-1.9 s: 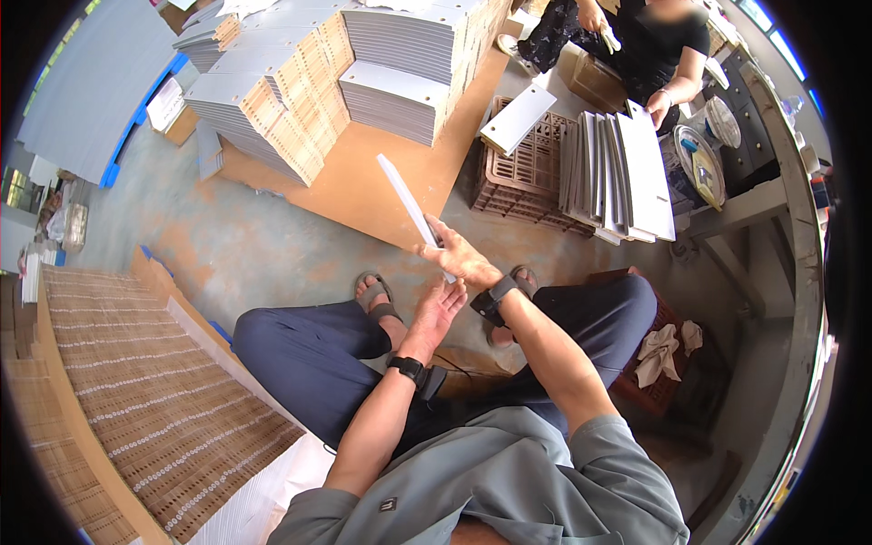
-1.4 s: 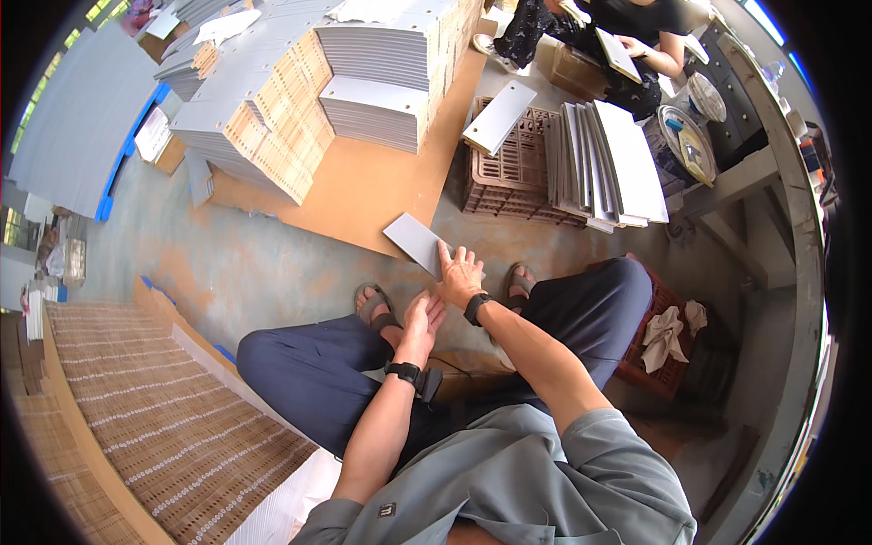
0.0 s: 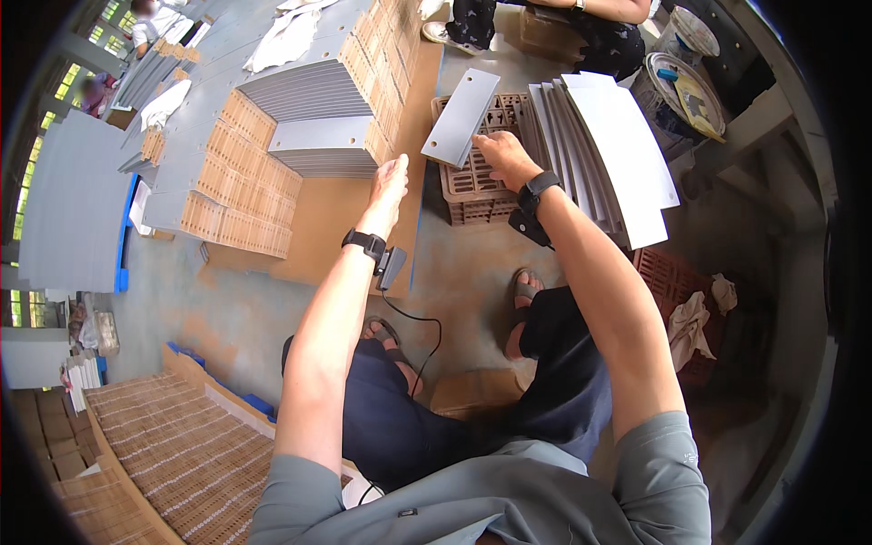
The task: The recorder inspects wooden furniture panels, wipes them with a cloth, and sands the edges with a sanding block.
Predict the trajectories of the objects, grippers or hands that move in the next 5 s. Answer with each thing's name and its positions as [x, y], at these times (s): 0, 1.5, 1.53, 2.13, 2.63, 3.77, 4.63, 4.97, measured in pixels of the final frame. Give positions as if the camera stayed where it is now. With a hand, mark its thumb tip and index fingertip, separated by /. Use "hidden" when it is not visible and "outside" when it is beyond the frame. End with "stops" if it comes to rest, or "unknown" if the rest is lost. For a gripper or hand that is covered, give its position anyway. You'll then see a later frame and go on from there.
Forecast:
small stack of grey wooden panels: [459, 121] [360, 256] [363, 256] [350, 240] [322, 292] [205, 429] [191, 540] outside
left hand: [405, 155]/[405, 166] [366, 276]/[344, 254] [368, 275]/[347, 252] [370, 268]/[351, 248] [289, 279]/[310, 270] [210, 459]/[219, 425] [233, 544]/[197, 544] outside
right hand: [471, 146]/[478, 149] [377, 270]/[361, 235] [381, 268]/[366, 232] [368, 260]/[357, 227] [298, 258]/[308, 272] [191, 410]/[188, 384] [219, 505]/[177, 505] outside

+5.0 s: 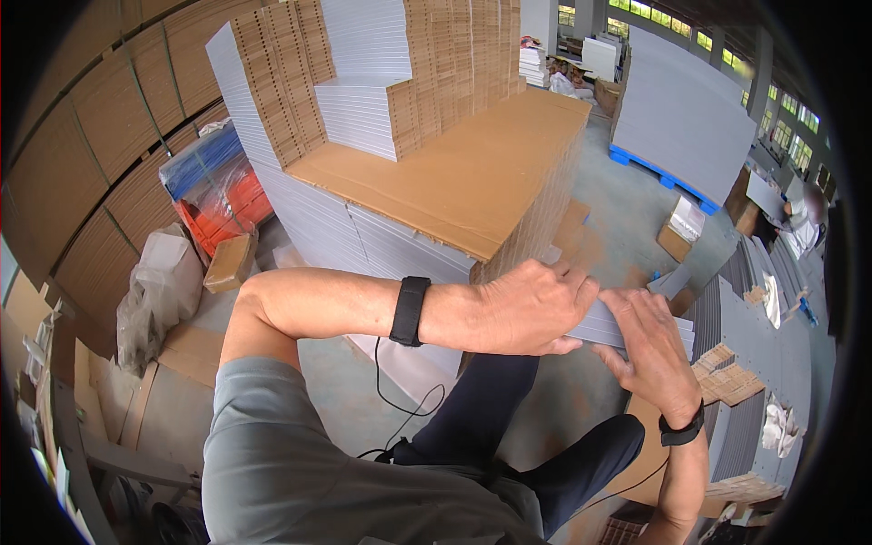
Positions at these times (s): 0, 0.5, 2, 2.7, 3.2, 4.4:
small stack of grey wooden panels: [606, 324] [387, 95] [396, 70] [402, 69] [381, 62] [388, 65]
left hand: [567, 339]/[580, 284] [378, 106]/[395, 125] [370, 80]/[333, 83] [393, 85]/[347, 64] [386, 68]/[347, 62] [395, 84]/[344, 73]
right hand: [605, 350]/[611, 292] [664, 302]/[676, 260] [620, 373]/[622, 363] [614, 378]/[616, 366] [612, 377]/[614, 367] [612, 386]/[616, 376]

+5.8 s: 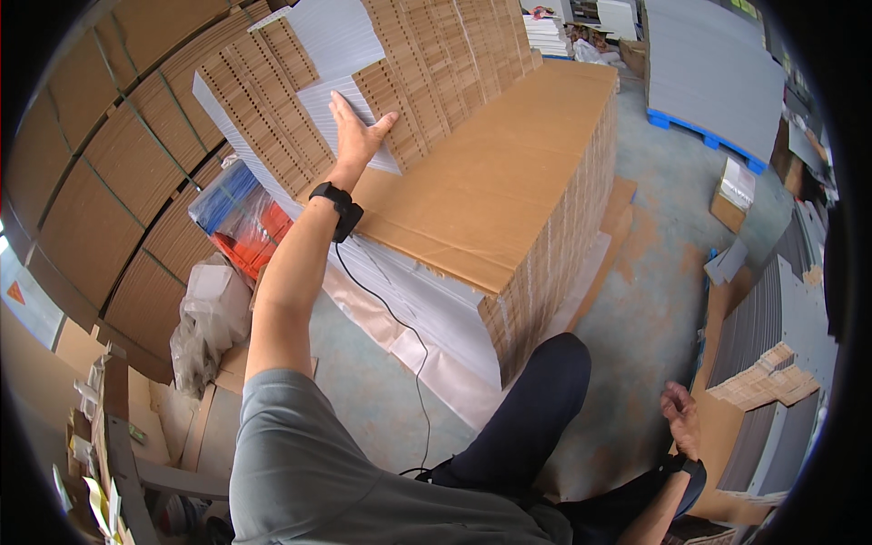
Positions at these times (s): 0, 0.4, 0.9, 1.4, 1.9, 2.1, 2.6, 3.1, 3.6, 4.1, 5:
white wiping cloth: hidden hidden hidden outside outside outside outside hidden [698, 500] [733, 421] [684, 454]
left hand: [399, 117]/[332, 95] [402, 130]/[339, 102] [538, 409]/[533, 401] [632, 517]/[640, 518] [761, 449]/[764, 449] [747, 474]/[750, 473] [731, 463]/[734, 463] [744, 421]/[747, 425] [734, 386]/[736, 390] [733, 374]/[733, 378] [728, 412]/[727, 417]
right hand: [664, 401]/[668, 386] [665, 403]/[670, 385] [671, 421]/[678, 403] [663, 465]/[674, 450] unknown

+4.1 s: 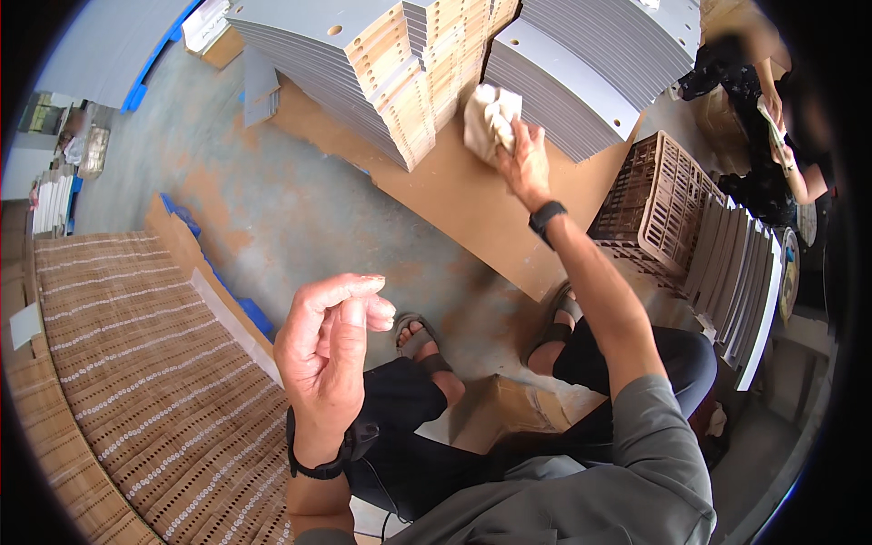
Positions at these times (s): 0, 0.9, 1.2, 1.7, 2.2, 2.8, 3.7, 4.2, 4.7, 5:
white wiping cloth: [489, 123] [503, 213] [592, 220] [554, 180] [569, 184] [591, 208] [566, 293] [614, 342] [593, 344] [661, 377]
left hand: [354, 301]/[368, 284] [447, 308]/[460, 291] [498, 322]/[501, 304] [529, 309]/[533, 295] [543, 316]/[548, 302] [502, 297]/[507, 278] [530, 288]/[532, 263] [588, 319]/[590, 290] [593, 330]/[587, 312] [697, 343]/[706, 328]
right hand: [500, 150]/[509, 120] [505, 243]/[520, 225] [579, 245]/[599, 234] [562, 187]/[567, 194] [563, 209]/[589, 192] [593, 227]/[607, 218] [575, 315]/[573, 284] [643, 371]/[619, 343] [632, 360]/[629, 353] [698, 374]/[684, 348]

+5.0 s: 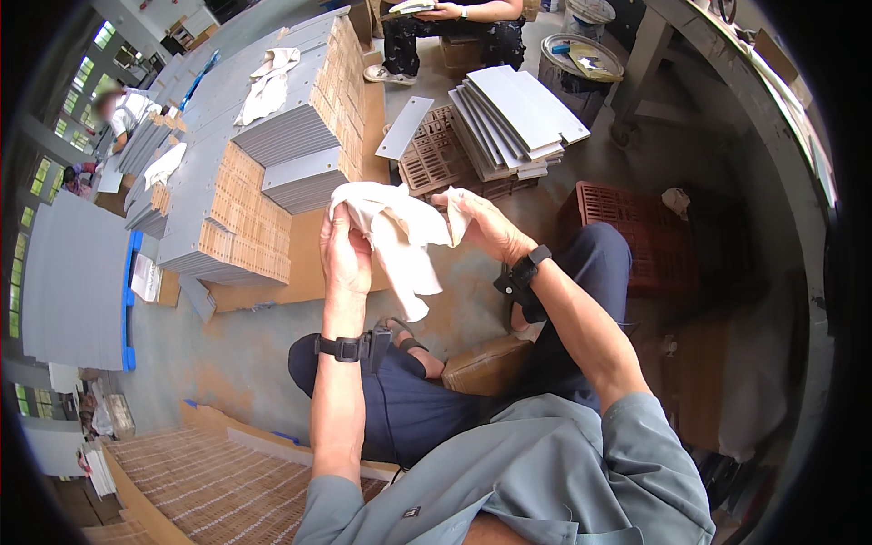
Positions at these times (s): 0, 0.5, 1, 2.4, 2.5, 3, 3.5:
white wiping cloth: [395, 234] [490, 238] [494, 239] [490, 124] [481, 129] [416, 185] [404, 212]
grey wooden panel: hidden [505, 109] [509, 112] [403, 212] [402, 207] [384, 202] [370, 191]
left hand: [341, 206]/[356, 192] [481, 145]/[458, 131] [532, 134]/[476, 101] [399, 269]/[394, 251] [398, 265]/[394, 248] [390, 255]/[385, 237] [417, 256]/[389, 229]
right hand: [455, 201]/[437, 205] [508, 248]/[505, 233] [514, 244]/[511, 230] [493, 98]/[487, 101] [489, 101]/[483, 102] [407, 192]/[400, 189] [407, 196]/[395, 203]

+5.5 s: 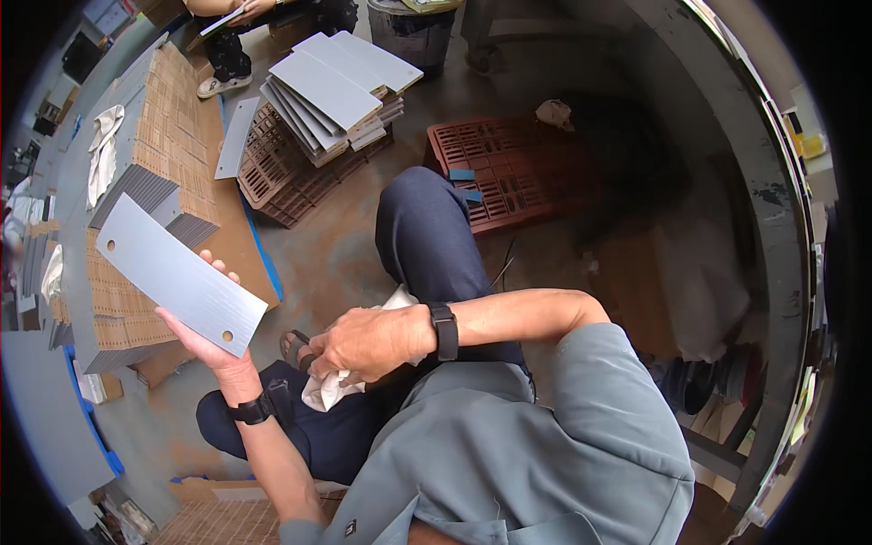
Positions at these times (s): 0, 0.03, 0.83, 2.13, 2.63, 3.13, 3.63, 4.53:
white wiping cloth: [341, 381] [341, 387] [466, 350] stops
grey wooden panel: [180, 277] [180, 273] [254, 207] [391, 240] [400, 251] [406, 248] stops
blue sanding block: [470, 196] [470, 196] [475, 196] [529, 94] [451, 89] [452, 103] [463, 100] [471, 100]
left hand: [164, 305]/[186, 253] [160, 304]/[182, 250] [212, 240]/[272, 198] [333, 252]/[408, 270] [345, 247]/[414, 274] [354, 239]/[423, 272] stops
right hand: [349, 380]/[320, 373] [366, 389]/[336, 380] [487, 213]/[489, 192] [533, 115]/[509, 97] [445, 132]/[440, 96] [445, 139]/[443, 109] [454, 135]/[453, 104] [469, 142]/[453, 104]

